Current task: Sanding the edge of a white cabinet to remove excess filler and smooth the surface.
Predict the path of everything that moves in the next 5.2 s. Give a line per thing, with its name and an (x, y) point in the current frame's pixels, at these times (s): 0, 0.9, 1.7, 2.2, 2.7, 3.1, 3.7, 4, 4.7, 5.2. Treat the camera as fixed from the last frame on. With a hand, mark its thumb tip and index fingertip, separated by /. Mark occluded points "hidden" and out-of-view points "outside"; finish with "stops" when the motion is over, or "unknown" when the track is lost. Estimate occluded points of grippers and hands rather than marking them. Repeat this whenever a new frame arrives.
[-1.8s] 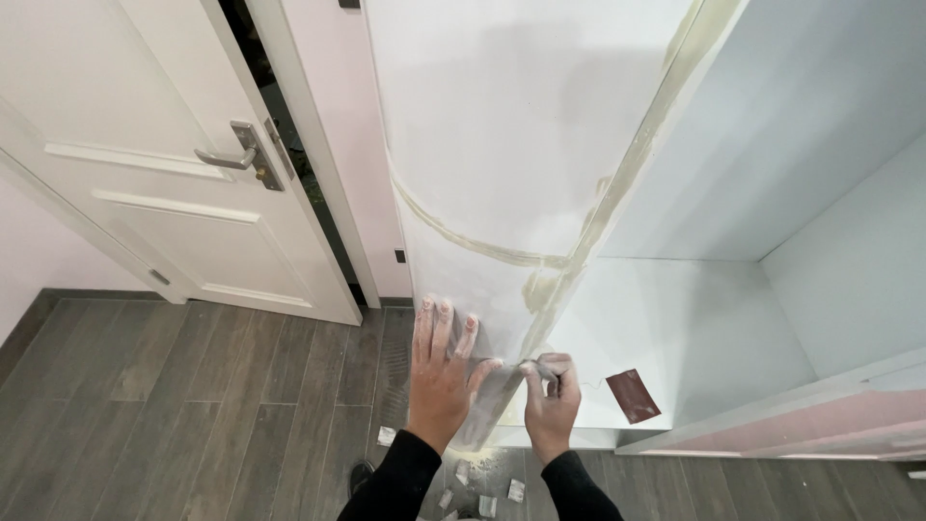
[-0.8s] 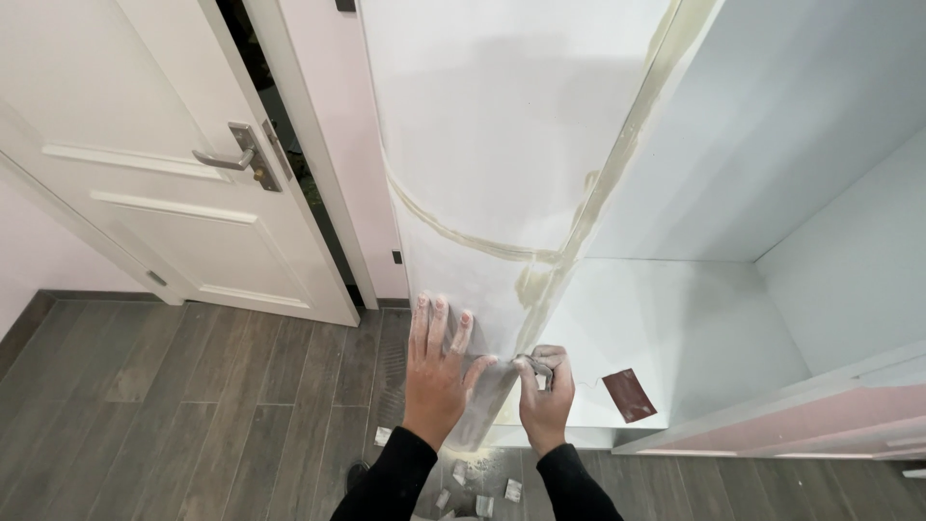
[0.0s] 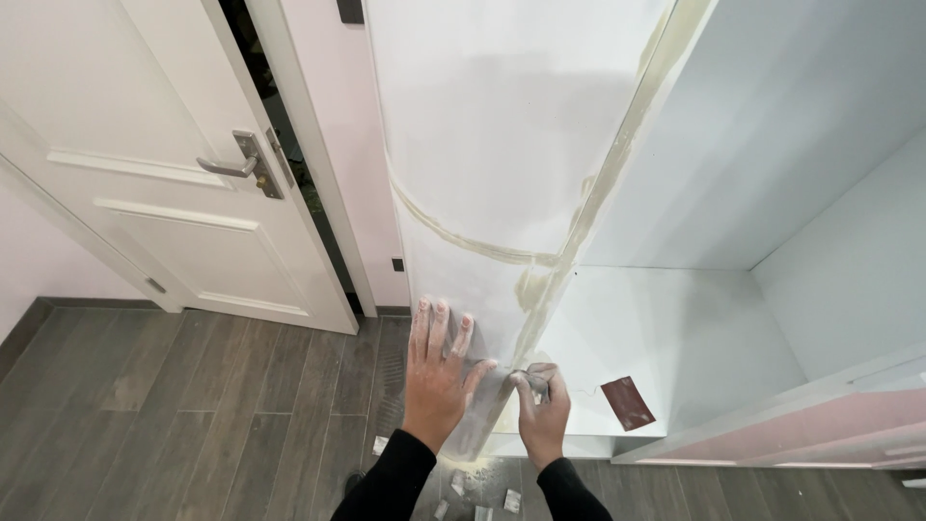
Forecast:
dusty folded maroon sandpaper piece: (534, 382) (537, 379) (558, 336) (552, 295) (547, 326) (552, 326) (539, 356) (536, 361) (543, 344) (532, 351)
left hand: (497, 362)/(470, 321) (495, 361)/(468, 320) (501, 365)/(467, 322) (522, 345)/(460, 296) (523, 345)/(453, 288) (512, 353)/(454, 293) (506, 354)/(457, 296) (490, 360)/(460, 298) stops
right hand: (519, 375)/(526, 383) (520, 366)/(527, 374) (539, 320)/(555, 336) (527, 296)/(572, 298) (517, 315)/(568, 291) (527, 317)/(564, 304) (520, 346)/(542, 332) (518, 349)/(540, 334) (519, 328)/(553, 307) (519, 346)/(540, 330)

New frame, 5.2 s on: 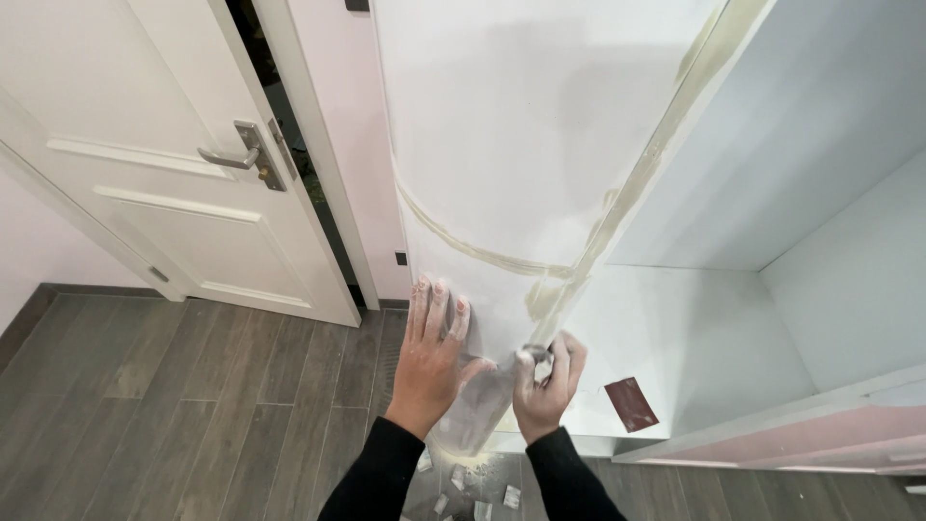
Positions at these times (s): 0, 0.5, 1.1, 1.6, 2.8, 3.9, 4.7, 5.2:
dusty folded maroon sandpaper piece: (540, 357) (549, 350) (537, 362) (550, 347) (541, 355) (559, 329) (536, 364) (556, 341)
right hand: (527, 351)/(549, 336) (533, 342)/(559, 322) (528, 352)/(546, 333) (535, 342)/(560, 319) (530, 349)/(552, 324) (535, 336)/(568, 306) (530, 354)/(540, 340) (540, 341)/(541, 338)

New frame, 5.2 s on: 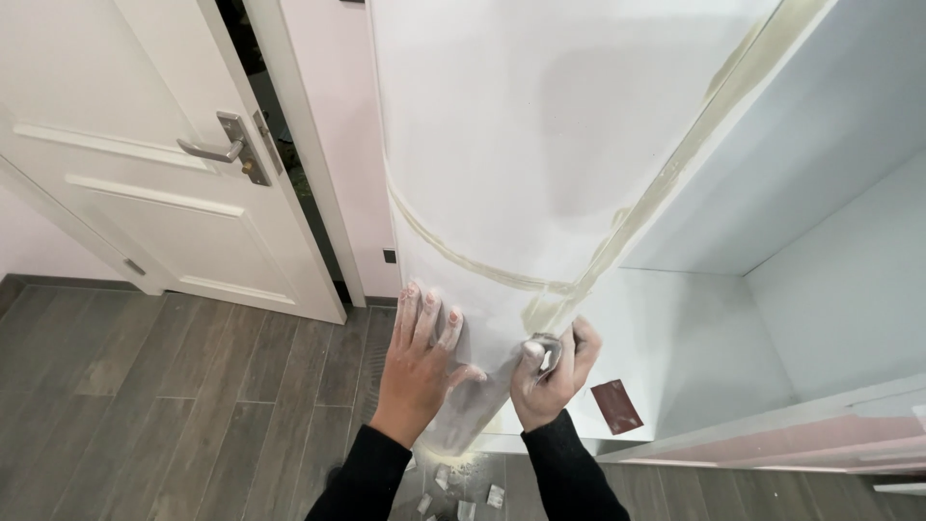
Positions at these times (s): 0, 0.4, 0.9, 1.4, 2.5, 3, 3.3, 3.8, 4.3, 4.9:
dusty folded maroon sandpaper piece: (547, 350) (550, 343) (527, 376) (542, 355) (528, 381) (534, 358) (534, 363) (545, 349) (637, 349) (618, 411)
left hand: (480, 372)/(458, 314) (478, 371)/(458, 312) (481, 371)/(459, 311) (481, 369)/(459, 312) (481, 369)/(459, 309) (479, 370)/(458, 312) (476, 369)/(456, 310) (482, 373)/(457, 309) (525, 369)/(459, 307) (518, 358)/(467, 302)
right hand: (531, 351)/(532, 346) (531, 350)/(559, 320) (520, 366)/(531, 346) (527, 359)/(523, 357) (520, 371)/(520, 366) (520, 357)/(535, 339) (524, 358)/(525, 348) (526, 358)/(546, 333) (637, 354)/(614, 325) (623, 405)/(609, 379)

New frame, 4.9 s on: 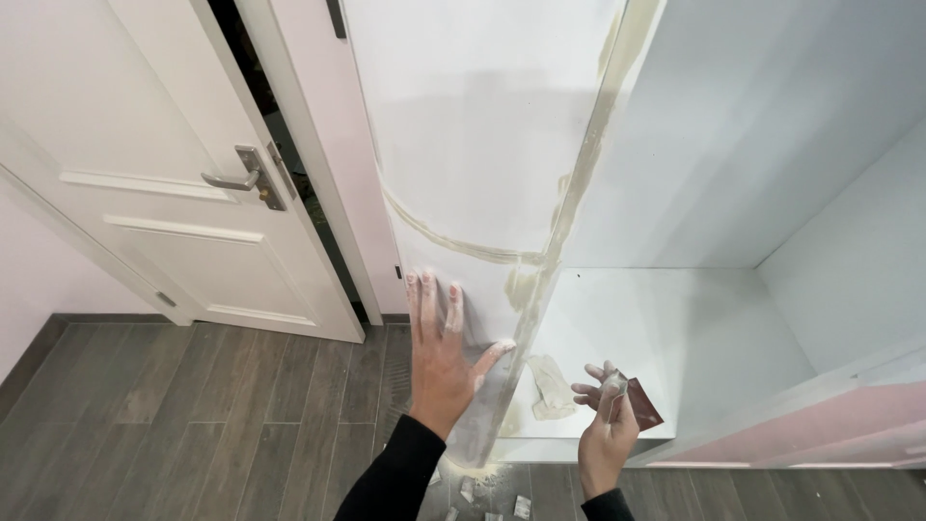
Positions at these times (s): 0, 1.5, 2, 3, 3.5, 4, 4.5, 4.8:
dusty folded maroon sandpaper piece: (613, 391) (595, 416) (592, 466) outside outside outside outside outside
left hand: (511, 342)/(456, 288) (470, 370)/(513, 358) (446, 361)/(496, 368) (413, 315)/(428, 318) (461, 395)/(501, 393) (447, 408)/(493, 406) (428, 413)/(469, 407) (437, 415)/(482, 410)
right hand: (615, 383)/(604, 363) (596, 407)/(581, 392) (594, 455)/(586, 434) (499, 514)/(512, 493) outside outside outside outside

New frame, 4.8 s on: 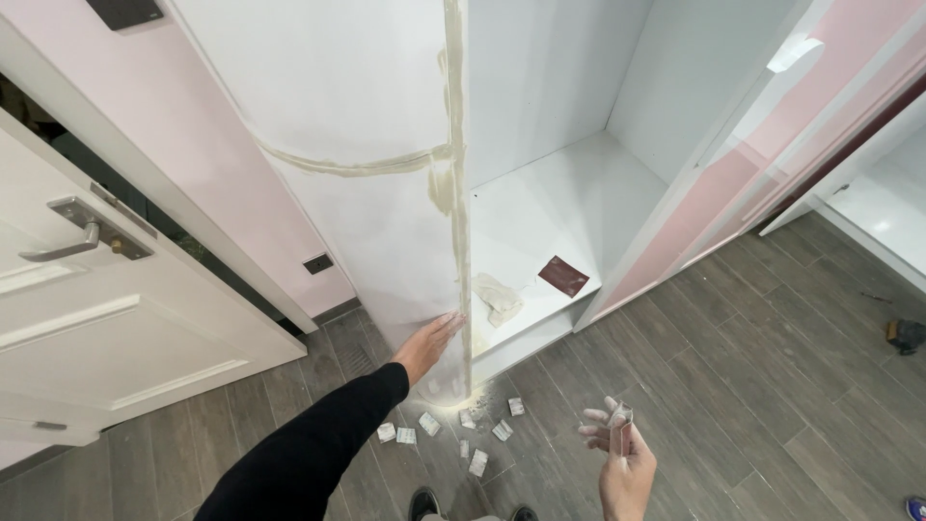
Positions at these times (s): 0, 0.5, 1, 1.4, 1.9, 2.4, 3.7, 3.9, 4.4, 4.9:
dusty folded maroon sandpaper piece: (621, 428) (623, 438) (642, 465) (648, 492) (631, 468) (576, 403) (540, 362) (556, 349) (525, 331) (498, 360)
left hand: (422, 356)/(457, 332) (425, 357)/(452, 337) (422, 367)/(451, 347) (427, 369)/(456, 349) (420, 375)/(448, 355) (424, 372)/(456, 351) (508, 355)/(514, 348) (541, 350)/(542, 344) (509, 352)/(512, 340) (493, 367)/(484, 367)
right hand: (622, 414)/(605, 401) (625, 425)/(607, 413) (643, 451)/(628, 439) (649, 477)/(639, 466) (633, 452)/(620, 442) (570, 391)/(567, 379) (530, 359)/(534, 363) (552, 347)/(552, 350) (532, 327)/(526, 335) (496, 362)/(499, 355)

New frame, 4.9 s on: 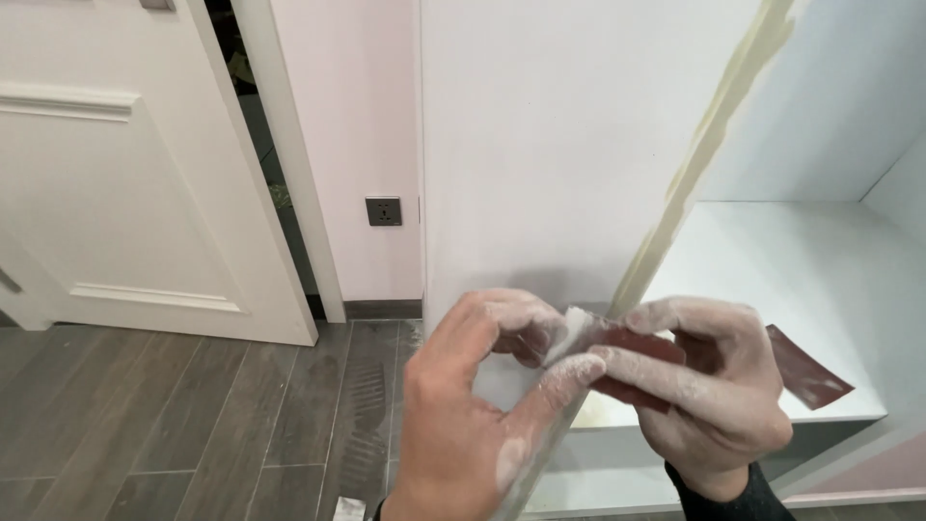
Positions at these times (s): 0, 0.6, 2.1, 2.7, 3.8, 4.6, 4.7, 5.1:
dusty folded maroon sandpaper piece: (608, 352) (540, 408) (366, 455) (364, 451) (526, 473) (545, 488) (546, 486) (541, 454)
left hand: (593, 359)/(561, 342) (496, 423)/(490, 418) (334, 506)/(294, 411) (334, 492)/(325, 435) (499, 495)/(505, 454) outside/(545, 499) outside/(555, 503) (522, 471)/(529, 421)
right hand: (589, 362)/(608, 344) (559, 417)/(575, 396) (368, 454)/(358, 466) (376, 443)/(375, 456) (541, 461)/(527, 451) (553, 478)/(565, 475) (555, 473)/(567, 465) (541, 437)/(547, 445)

